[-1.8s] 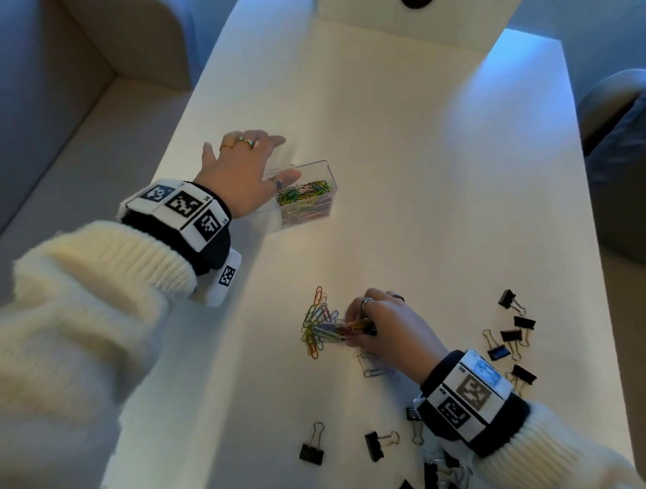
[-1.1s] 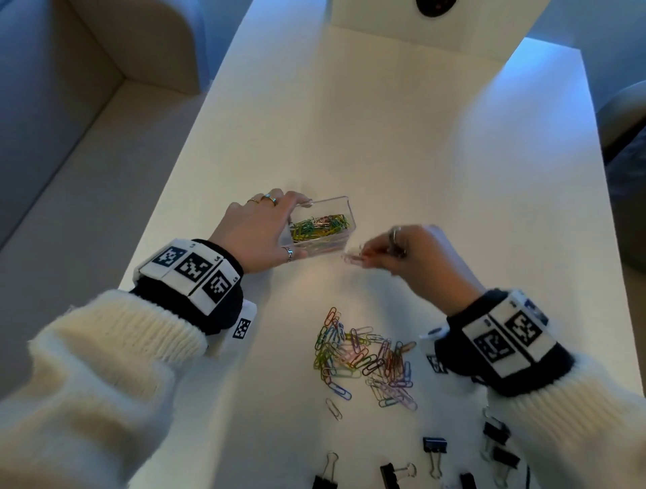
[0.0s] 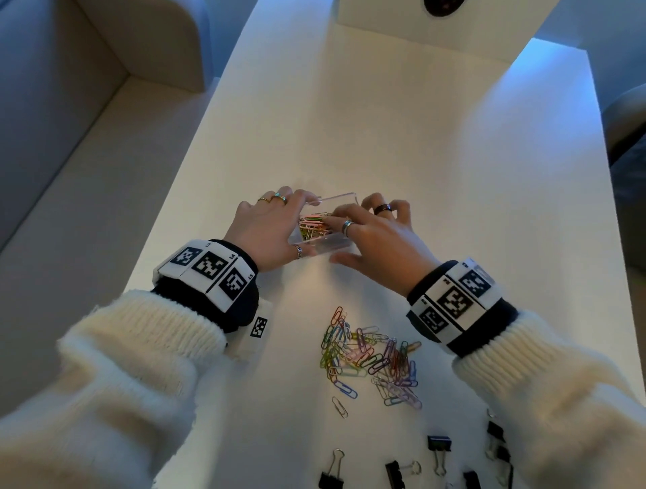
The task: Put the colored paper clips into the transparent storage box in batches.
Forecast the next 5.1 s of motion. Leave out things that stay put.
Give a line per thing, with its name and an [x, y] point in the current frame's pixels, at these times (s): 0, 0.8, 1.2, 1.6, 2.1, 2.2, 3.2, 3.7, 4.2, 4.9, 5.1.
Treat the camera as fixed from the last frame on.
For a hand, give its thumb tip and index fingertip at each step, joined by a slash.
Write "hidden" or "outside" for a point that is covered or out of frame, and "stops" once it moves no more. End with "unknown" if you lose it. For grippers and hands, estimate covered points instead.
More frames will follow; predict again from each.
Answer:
transparent storage box: [313, 225] [322, 232] [322, 232] [322, 232] [322, 232] [322, 232] [327, 267] [327, 264] [326, 259] [326, 245] [323, 249]
bunch of colored paper clips: hidden hidden hidden [378, 343] [373, 351] [373, 348] [336, 257] [329, 263] hidden hidden hidden
left hand: [321, 244]/[315, 195] [358, 412]/[350, 386] [350, 329]/[339, 295] [354, 318]/[364, 286] [336, 220]/[330, 173] [340, 239]/[324, 171] [328, 286]/[327, 236] [330, 286]/[325, 236] [328, 281]/[333, 221] [306, 277]/[322, 232] [309, 280]/[325, 241]
right hand: [328, 252]/[322, 216] [385, 406]/[393, 416] [413, 336]/[413, 327] [382, 349]/[384, 306] [371, 371]/[345, 334] [365, 367]/[347, 335] [342, 258]/[335, 246] [337, 288]/[337, 278] [355, 272]/[357, 245] [360, 260]/[359, 240] [365, 261]/[368, 236]

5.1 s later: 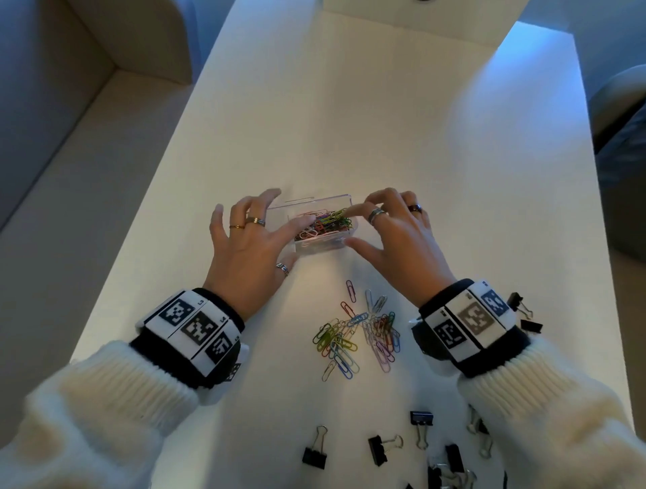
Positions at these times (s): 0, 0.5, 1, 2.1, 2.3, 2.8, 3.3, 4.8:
bunch of colored paper clips: hidden hidden [383, 325] [356, 317] [363, 312] [353, 216] [326, 221] hidden
left hand: [291, 260]/[305, 220] [355, 365]/[333, 308] [353, 359]/[331, 309] [312, 219]/[311, 190] [321, 249]/[319, 190] [313, 245]/[316, 193] [312, 244]/[317, 193] [352, 352]/[357, 300]
right hand: [345, 239]/[349, 215] [373, 332]/[358, 315] [373, 334]/[379, 305] [341, 322]/[338, 316] [347, 313]/[341, 313] [340, 208]/[330, 205] [328, 224]/[326, 205] [366, 372]/[376, 326]

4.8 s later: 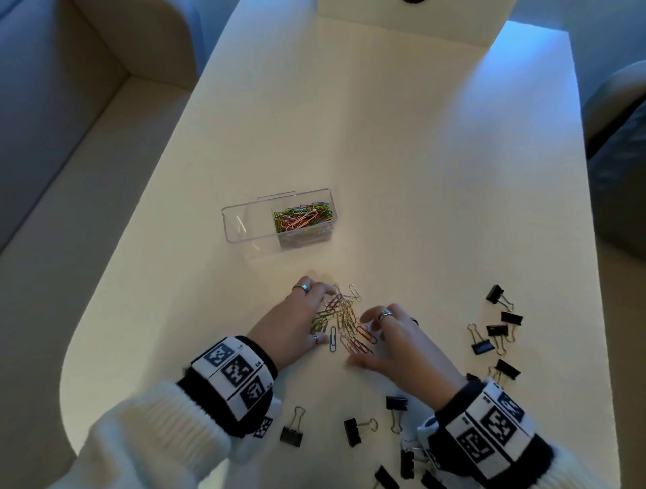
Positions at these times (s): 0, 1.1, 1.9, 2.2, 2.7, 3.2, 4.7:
transparent storage box: [282, 219] [285, 218] [281, 216] [278, 211] [274, 208] stops
bunch of colored paper clips: [360, 341] [357, 337] [307, 214] [307, 214] hidden hidden hidden
bunch of colored paper clips: hidden hidden hidden hidden [352, 324] [356, 333] [353, 273]
left hand: [332, 338]/[338, 290] [296, 230]/[287, 175] [292, 229]/[294, 185] [294, 227]/[296, 183] [300, 241]/[302, 194] [339, 351]/[339, 307] [304, 197]/[309, 190]
right hand: [343, 357]/[356, 314] [361, 332]/[351, 331] [321, 221]/[321, 195] [328, 288]/[331, 264] [349, 327]/[355, 289] [348, 353]/[353, 312] [349, 266]/[347, 263]

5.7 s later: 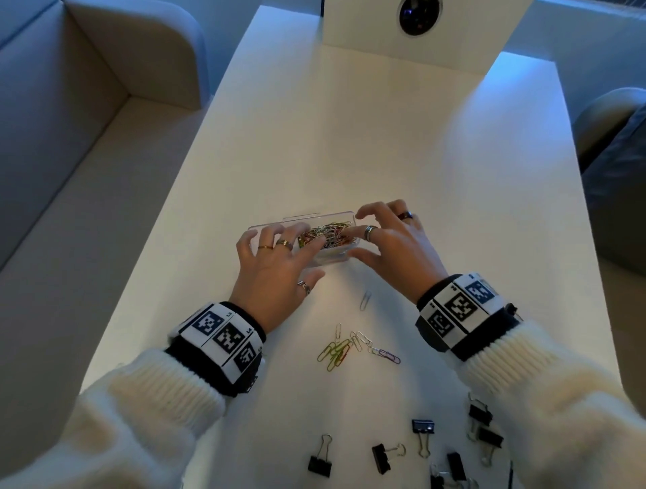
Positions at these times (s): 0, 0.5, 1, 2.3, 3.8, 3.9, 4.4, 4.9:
bunch of yellow-green paper clips: [335, 353] [335, 353] [344, 353] [331, 243] [312, 236] hidden hidden hidden
few pale paper clips: hidden hidden hidden [367, 341] [367, 341] [367, 341] [389, 353] [362, 316]
left hand: [319, 273]/[317, 247] [328, 311]/[331, 294] [359, 359]/[349, 315] [324, 246]/[333, 239] [357, 343]/[357, 315] [367, 349]/[361, 318] [367, 335]/[358, 331] [347, 302]/[373, 308]
right hand: [348, 255]/[347, 235] [370, 295]/[358, 278] [383, 365]/[378, 333] [390, 326]/[393, 335] [378, 350]/[367, 332] [378, 351]/[374, 339] [390, 351]/[394, 352] [365, 323]/[370, 321]

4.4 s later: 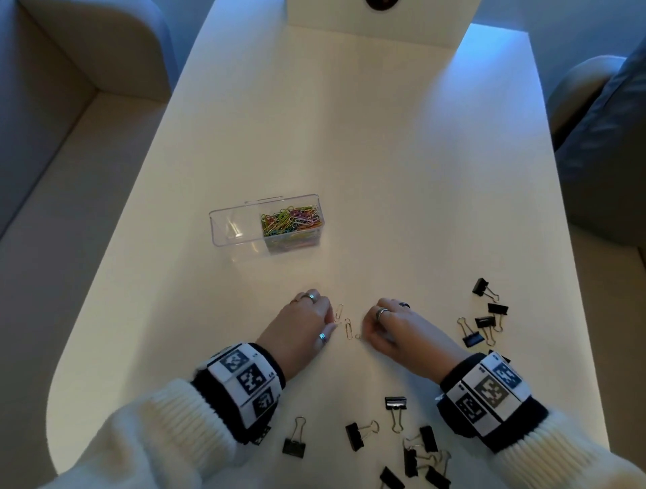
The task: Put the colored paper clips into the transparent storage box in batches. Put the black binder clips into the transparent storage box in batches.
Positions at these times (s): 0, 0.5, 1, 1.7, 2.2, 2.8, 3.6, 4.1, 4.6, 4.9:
transparent storage box: [268, 224] [268, 224] [268, 224] [268, 224] [268, 224] [268, 224] [285, 218] [279, 219] [287, 216] [287, 216]
few pale paper clips: [360, 334] [324, 298] [284, 308] [283, 308] [284, 310] [291, 299] [283, 214] hidden hidden hidden
left hand: [338, 318]/[331, 315] [313, 286]/[339, 290] [294, 281]/[321, 294] [294, 284]/[317, 293] [296, 287]/[318, 293] [299, 277]/[324, 279] [265, 203]/[281, 197] [267, 233]/[270, 191] [288, 230]/[289, 187] [313, 416]/[324, 357]
right hand: [361, 332]/[366, 333] [329, 305]/[333, 302] [334, 314]/[329, 296] [348, 328]/[353, 314] [347, 321]/[355, 329] [296, 292]/[308, 293] [305, 224]/[302, 188] [304, 226]/[305, 189] [399, 253]/[399, 264] [438, 381]/[435, 410]

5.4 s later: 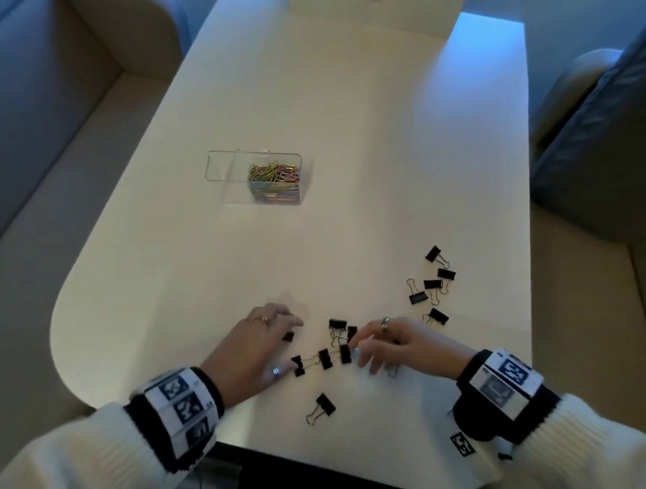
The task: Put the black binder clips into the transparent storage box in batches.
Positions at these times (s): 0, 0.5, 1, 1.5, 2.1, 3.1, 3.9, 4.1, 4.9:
black binder clip: [289, 336] [297, 318] hidden hidden hidden hidden hidden hidden hidden
bunch of black binder clips: [336, 353] [383, 332] [369, 319] [369, 315] [352, 321] stops
handful of black binder clips: hidden hidden hidden hidden [390, 275] [279, 248] [253, 222] [261, 221] [268, 215]
left hand: [299, 370]/[302, 324] [347, 402]/[327, 320] [359, 355]/[330, 280] [343, 339]/[332, 280] [320, 290]/[325, 265] [280, 230]/[307, 233] [259, 207]/[279, 211] [265, 205]/[287, 209] [270, 192]/[298, 197]
right hand: [358, 342]/[347, 345] [410, 361]/[457, 294] [364, 347]/[406, 263] [383, 280]/[387, 253] [381, 281]/[388, 268] [328, 271]/[346, 259] [315, 184]/[319, 178] [386, 264]/[389, 244] [252, 198]/[260, 193]

